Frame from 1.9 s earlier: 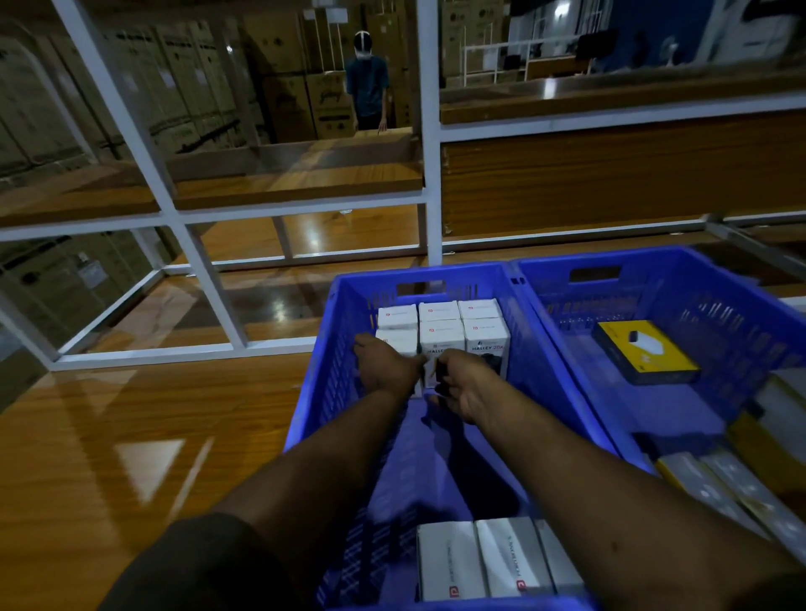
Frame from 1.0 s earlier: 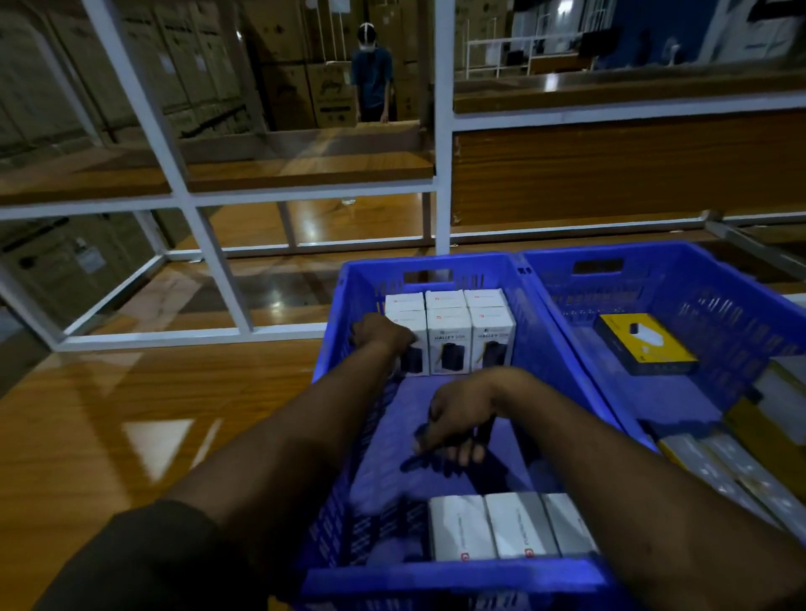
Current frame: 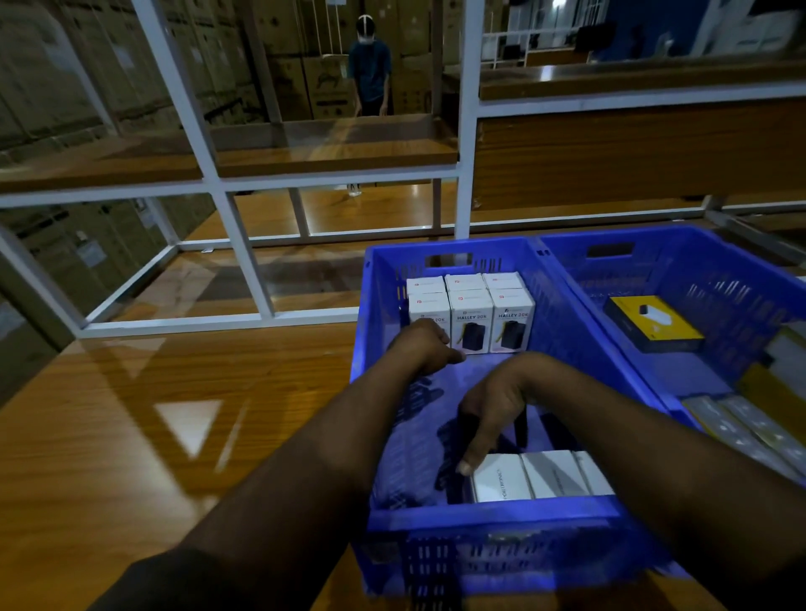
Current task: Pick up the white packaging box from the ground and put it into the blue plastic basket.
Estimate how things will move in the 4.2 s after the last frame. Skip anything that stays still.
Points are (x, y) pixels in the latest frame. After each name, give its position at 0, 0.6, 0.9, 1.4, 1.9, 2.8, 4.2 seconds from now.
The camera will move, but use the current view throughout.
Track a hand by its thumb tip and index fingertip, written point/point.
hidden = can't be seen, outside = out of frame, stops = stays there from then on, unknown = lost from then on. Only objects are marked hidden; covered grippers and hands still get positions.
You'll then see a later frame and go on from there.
white power bank box: (500, 479) (484, 479) (488, 455) (474, 335) (450, 309) (490, 321) (517, 334)
left hand: (464, 357)/(446, 355) (461, 356)/(445, 358) (450, 351)/(438, 344) (438, 324)/(427, 334) (444, 313)/(426, 294) (475, 331)/(475, 323) (510, 356)/(476, 349)
right hand: (456, 468)/(480, 463) (438, 475)/(447, 475) (448, 425)/(466, 422) (484, 319)/(478, 318) (484, 321)/(471, 328) (515, 270)/(503, 278) (588, 235)/(559, 255)

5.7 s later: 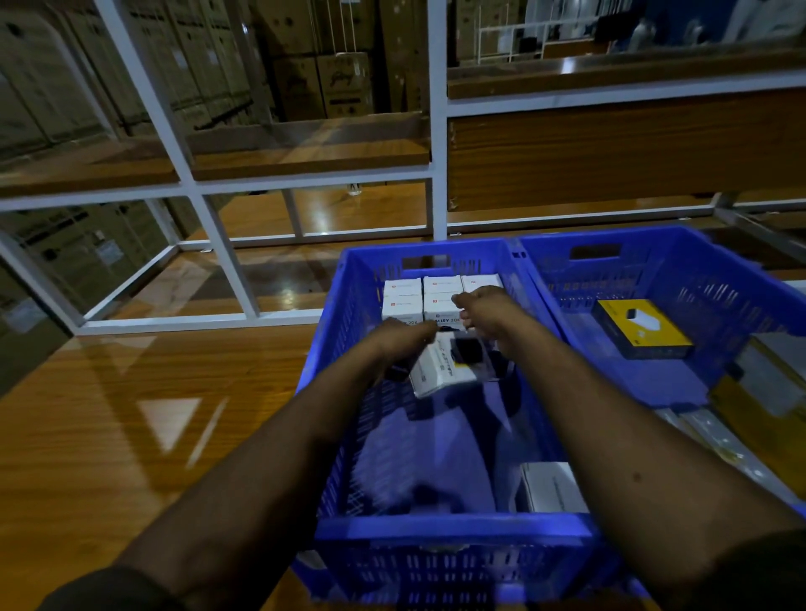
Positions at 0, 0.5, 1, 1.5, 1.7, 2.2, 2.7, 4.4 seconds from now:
white power bank box: (450, 363) (441, 309) (423, 295) (423, 296) (422, 293) (428, 324) (438, 324) (423, 357)
left hand: (433, 333)/(432, 342) (407, 318)/(421, 310) (394, 285)/(408, 296) (408, 303)/(415, 292) (407, 285)/(415, 292) (428, 315)/(428, 313) (436, 345)/(441, 327) (445, 376)/(432, 371)
right hand: (452, 294)/(456, 306) (471, 260)/(447, 302) (434, 290)/(446, 277) (433, 299)/(440, 298) (419, 309)/(442, 279) (448, 309)/(454, 293) (453, 336)/(462, 324) (480, 492)/(523, 479)

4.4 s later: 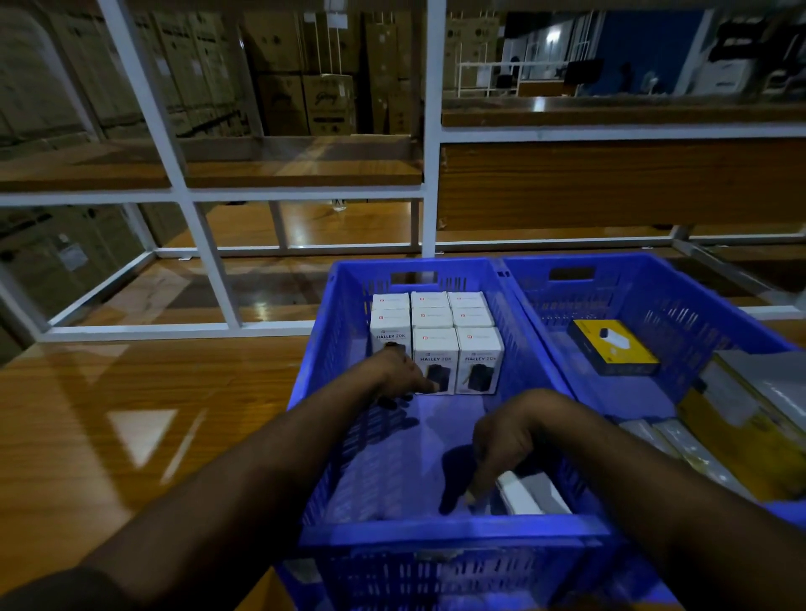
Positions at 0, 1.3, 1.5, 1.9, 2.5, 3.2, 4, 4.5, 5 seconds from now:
white power bank box: (529, 494) (412, 356) (417, 353) (414, 338) (373, 304) (392, 297) (383, 329) (383, 359) (387, 351)
left hand: (435, 387)/(421, 382) (374, 323)/(370, 338) (373, 323)/(366, 338) (378, 309)/(371, 341) (391, 293)/(392, 304) (372, 300)/(353, 292) (378, 339)/(384, 329) (375, 360)/(370, 361) (391, 362)/(376, 362)
right hand: (471, 500)/(511, 487) (432, 336)/(436, 340) (435, 328)/(442, 336) (433, 318)/(433, 324) (381, 332)/(392, 285) (391, 307)/(415, 280) (427, 347)/(445, 339) (436, 366)/(446, 367) (438, 361)/(437, 362)

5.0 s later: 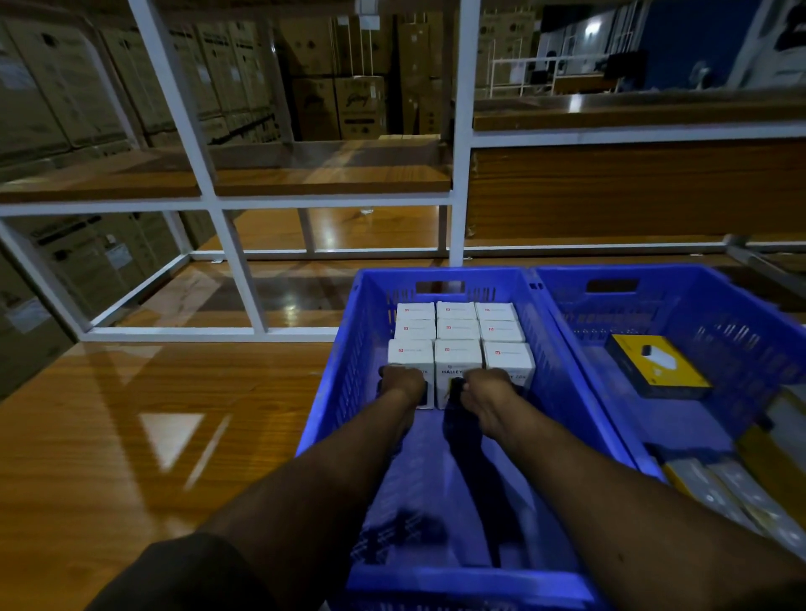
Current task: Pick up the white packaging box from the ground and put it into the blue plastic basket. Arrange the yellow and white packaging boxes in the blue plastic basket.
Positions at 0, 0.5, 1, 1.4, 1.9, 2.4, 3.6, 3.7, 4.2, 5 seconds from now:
left hand: (415, 376)/(400, 374) (411, 342)/(408, 368) (432, 341)/(415, 315) (446, 331)/(429, 306) (450, 329)/(441, 307) (450, 330)/(441, 308) (552, 352)/(556, 348) (556, 349)/(562, 336) (684, 346)/(675, 328) (700, 352)/(702, 370)
right hand: (464, 378)/(462, 378) (467, 363)/(470, 362) (475, 341)/(499, 328) (457, 325)/(482, 305) (457, 325)/(469, 306) (455, 324)/(468, 306) (565, 351)/(571, 334) (577, 353)/(583, 335) (736, 358)/(758, 352) (747, 379)/(746, 361)

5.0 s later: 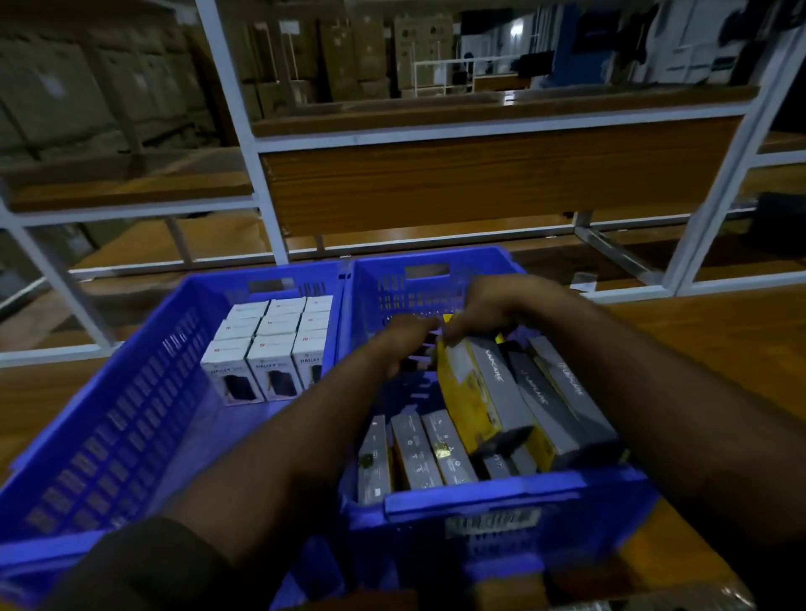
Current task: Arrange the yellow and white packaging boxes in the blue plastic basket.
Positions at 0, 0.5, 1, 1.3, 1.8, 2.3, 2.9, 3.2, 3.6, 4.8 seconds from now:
small yellow charger box: (450, 330) (446, 290) (428, 273) (428, 265) (432, 284) (439, 272) (438, 292) (428, 318) (433, 330) (440, 299)
yellow and grey Lapcare box: (482, 393) (482, 393) (482, 393) (482, 393) (482, 393) (482, 393) (482, 393) (482, 393) (482, 393) (529, 416)
left hand: (438, 321)/(445, 336) (432, 270)/(437, 287) (379, 257)/(420, 270) (416, 266)/(427, 284) (417, 296)/(424, 292) (418, 284)/(410, 309) (426, 313)/(426, 314) (412, 334)/(410, 330) (421, 342)/(412, 357) (521, 317)/(515, 343)
right hand: (444, 339)/(460, 324) (469, 247)/(468, 259) (462, 288)/(456, 279) (461, 285)/(452, 263) (443, 274)/(437, 275) (450, 273)/(451, 263) (445, 314)/(450, 326) (453, 297)/(464, 308) (458, 297)/(466, 308) (456, 282)/(455, 290)

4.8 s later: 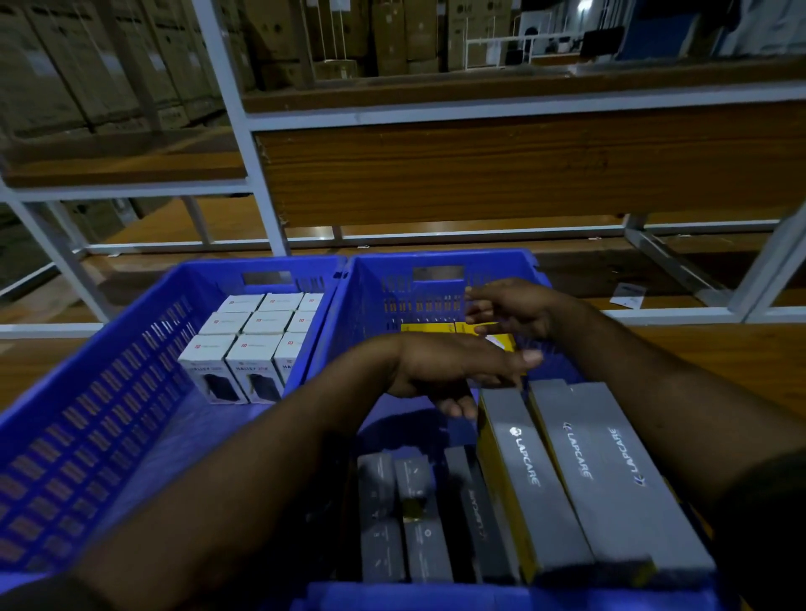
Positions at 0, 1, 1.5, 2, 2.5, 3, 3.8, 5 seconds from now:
yellow and grey Lapcare box: (526, 481) (462, 316) (449, 309) (452, 304) (446, 294) (453, 296) (476, 328) (489, 324)
left hand: (529, 352)/(520, 382) (428, 278)/(430, 288) (433, 288)/(444, 302) (440, 290)/(447, 292) (399, 262)/(438, 301) (443, 314)/(445, 313) (453, 350)/(454, 350) (592, 366)/(579, 385)
right hand: (463, 292)/(463, 301) (465, 297)/(454, 309) (486, 266)/(460, 283) (489, 280)/(488, 273) (474, 312)/(472, 281) (486, 304)/(473, 315) (498, 296)/(497, 283) (507, 282)/(505, 286)

